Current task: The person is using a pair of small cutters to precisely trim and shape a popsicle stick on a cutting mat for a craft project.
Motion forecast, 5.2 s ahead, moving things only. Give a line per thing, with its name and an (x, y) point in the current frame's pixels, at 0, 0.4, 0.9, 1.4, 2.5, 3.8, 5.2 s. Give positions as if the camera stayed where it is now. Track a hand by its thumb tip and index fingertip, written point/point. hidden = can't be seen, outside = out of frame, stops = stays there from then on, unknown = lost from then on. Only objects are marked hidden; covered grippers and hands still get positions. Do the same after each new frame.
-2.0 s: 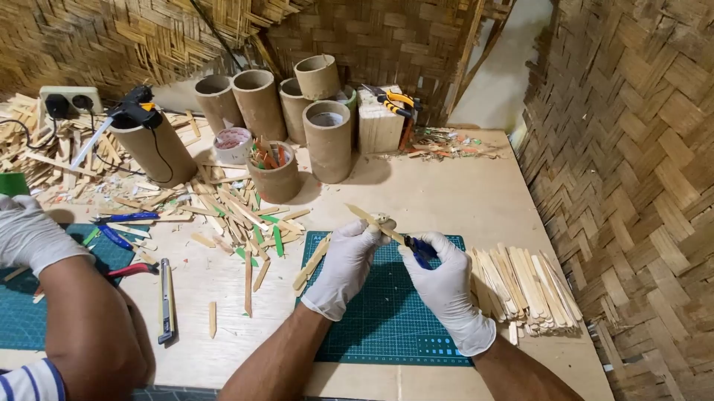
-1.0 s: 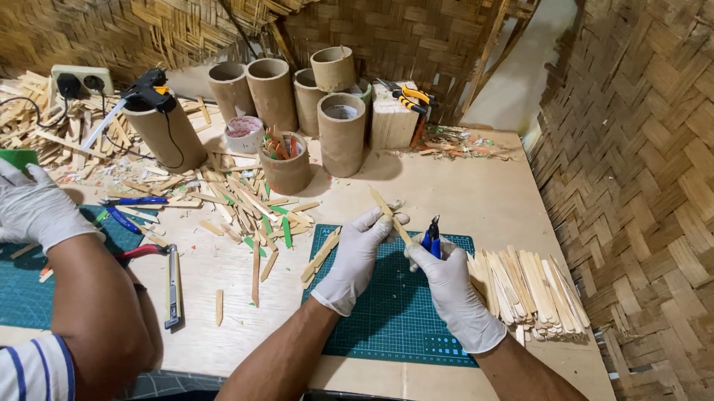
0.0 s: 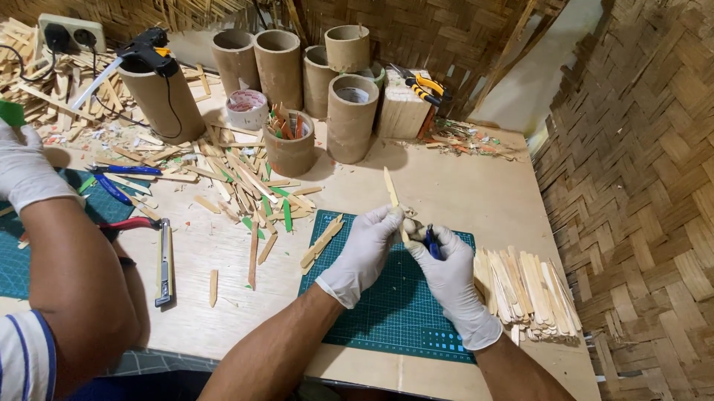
pointed wooden popsicle stick: (397, 209) (439, 234) (435, 238) (431, 237) (433, 233) (432, 235) (416, 206)
small blue-handled cutters: (432, 243) (485, 220) (483, 225) (471, 224) (486, 221) (482, 222) (430, 243)
left hand: (405, 205)/(414, 212) (434, 247)/(436, 259) (427, 248)/(435, 254) (424, 245)/(431, 245) (423, 241)/(429, 241) (428, 241)/(430, 234) (405, 215)/(408, 231)
right hand: (397, 241)/(407, 237) (451, 213)/(454, 212) (449, 220)/(454, 218) (443, 219)/(450, 235) (458, 213)/(460, 225) (453, 218)/(458, 228) (413, 241)/(413, 234)

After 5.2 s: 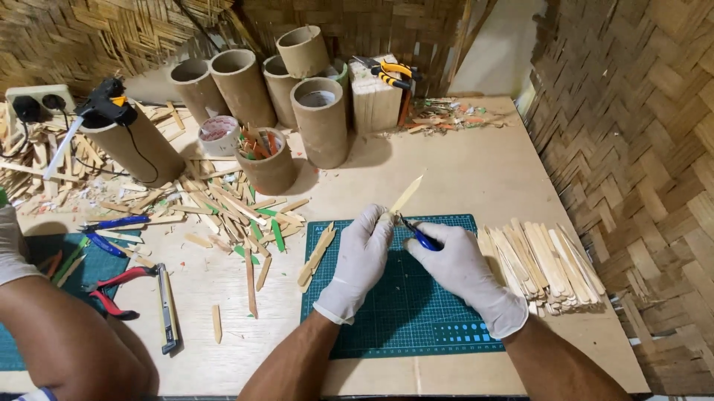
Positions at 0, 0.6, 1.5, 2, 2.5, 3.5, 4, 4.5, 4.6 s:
pointed wooden popsicle stick: (399, 203) (403, 208) (402, 208) (399, 208) (397, 208) (409, 225) (414, 233) (409, 232) (408, 231)
small blue-handled cutters: (423, 237) (423, 240) (420, 241) (418, 241) (418, 240) (440, 244) (441, 248) (436, 246) (435, 245)
left hand: (390, 214)/(397, 230) (395, 217)/(401, 234) (394, 219)/(403, 233) (391, 218)/(399, 234) (391, 218)/(400, 234) (397, 236)/(400, 246) stops
right hand: (405, 239)/(404, 231) (408, 239)/(408, 241) (411, 238)/(412, 246) (408, 236)/(409, 244) (409, 237)/(410, 248) (425, 261)/(424, 249) (428, 265)/(427, 253) (423, 257)/(422, 247) (419, 252)/(421, 244)

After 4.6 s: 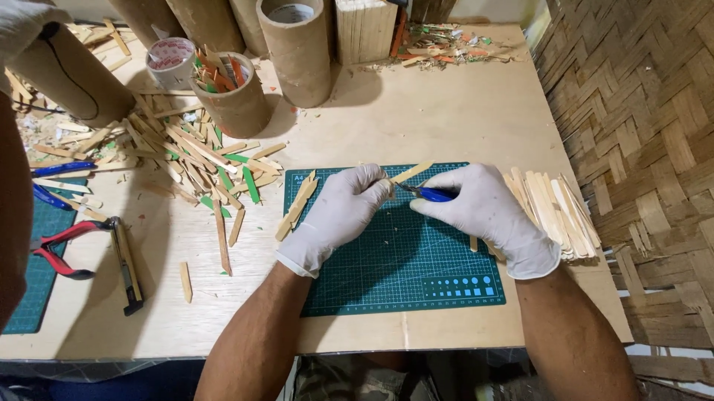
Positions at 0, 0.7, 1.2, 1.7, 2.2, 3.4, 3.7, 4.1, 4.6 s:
pointed wooden popsicle stick: (400, 178) (401, 179) (398, 158) (413, 164) (415, 169) (421, 181) stops
small blue-handled cutters: (430, 194) (430, 192) (453, 174) (459, 146) (457, 154) (462, 155) (455, 157) (457, 163) (446, 179)
left hand: (390, 185)/(391, 196) (388, 188)/(390, 199) (386, 172)/(388, 188) (396, 179)/(398, 189) (403, 179)/(407, 174) (416, 196)/(417, 190) (411, 189)/(414, 177) (418, 198)/(415, 186) (419, 205)/(420, 188)
right hand: (412, 202)/(414, 192) (418, 198)/(421, 192) (441, 187)/(434, 175) (430, 152)/(437, 155) (423, 161)/(432, 155) (420, 169)/(428, 165) (415, 169)/(425, 168) (414, 169)/(425, 163) (411, 182)/(422, 181)

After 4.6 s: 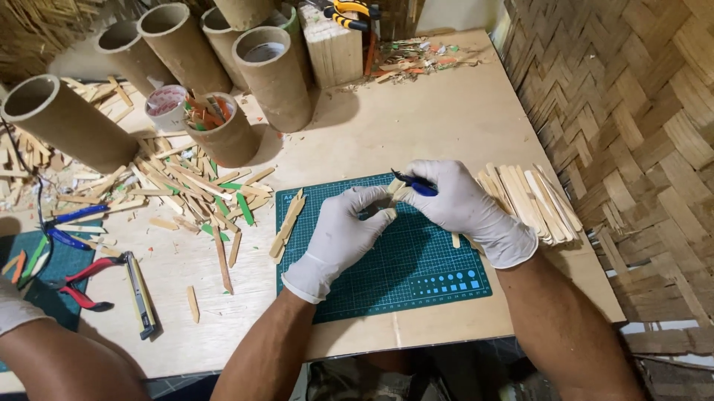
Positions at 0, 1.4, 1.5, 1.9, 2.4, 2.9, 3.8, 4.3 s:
pointed wooden popsicle stick: (396, 187) (384, 184) (386, 194) (393, 203) (363, 145) (374, 148) stops
small blue-handled cutters: (417, 185) (419, 168) (419, 176) (421, 180) (396, 190) (384, 194) stops
left hand: (397, 211)/(396, 195) (365, 179)/(354, 152) (371, 183)/(369, 176) (374, 207)/(376, 205) (347, 172)/(355, 181) (354, 175)/(364, 180) stops
right hand: (386, 191)/(396, 189) (396, 192)/(401, 175) (399, 198)/(399, 183) (403, 203)/(402, 186) (378, 198)/(382, 197) (370, 193)/(372, 201) (374, 196)/(380, 211) (377, 193)/(385, 215)

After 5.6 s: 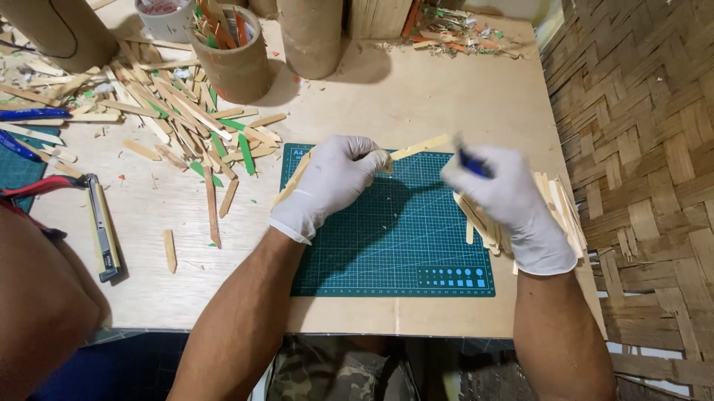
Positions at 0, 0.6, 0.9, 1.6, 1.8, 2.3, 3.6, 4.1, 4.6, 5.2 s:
pointed wooden popsicle stick: (415, 149) (421, 172) (423, 180) (409, 150) (420, 162) (423, 173) (404, 139) stops
small blue-handled cutters: (471, 163) (467, 158) (465, 166) (479, 144) (468, 141) (459, 151) (423, 172) stops
left hand: (386, 160)/(385, 175) (391, 173)/(392, 179) (400, 179)/(408, 173) (384, 168)/(391, 169) (392, 172)/(398, 175) (410, 180)/(415, 167) (397, 149)/(401, 156) stops
right hand: (437, 178)/(445, 185) (439, 168)/(452, 179) (443, 179)/(453, 186) (449, 166)/(461, 174) (441, 148)/(450, 155) (434, 163)/(441, 173) (404, 173)/(408, 184) (404, 171)/(410, 189) (404, 171)/(418, 195) (407, 169)/(419, 192)

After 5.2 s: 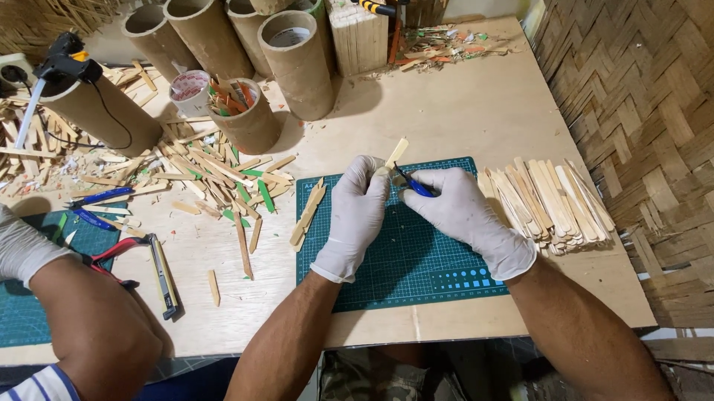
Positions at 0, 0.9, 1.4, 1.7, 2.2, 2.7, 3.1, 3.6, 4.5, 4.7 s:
pointed wooden popsicle stick: (392, 160) (392, 161) (389, 160) (395, 161) (415, 175) (417, 177) (413, 180) (403, 187) (405, 192) (407, 194)
small blue-handled cutters: (416, 185) (417, 189) (416, 186) (427, 186) (447, 153) (451, 155) (448, 158) (439, 200) stops
left hand: (387, 170)/(393, 173) (384, 173)/(389, 179) (383, 169)/(388, 176) (388, 172)/(395, 176) (409, 185)/(415, 185) (410, 186)/(413, 188) (403, 187)/(406, 194) (396, 190)/(395, 196) (396, 194)/(398, 201) (397, 195)/(399, 201)
right hand: (401, 184)/(415, 203) (404, 182)/(420, 207) (402, 180)/(418, 205) (407, 197)/(409, 194) (418, 168)/(427, 163) (418, 167)/(426, 165) (415, 178)/(425, 178) (426, 217)/(425, 209) (427, 221)/(425, 202) (431, 221)/(424, 202)

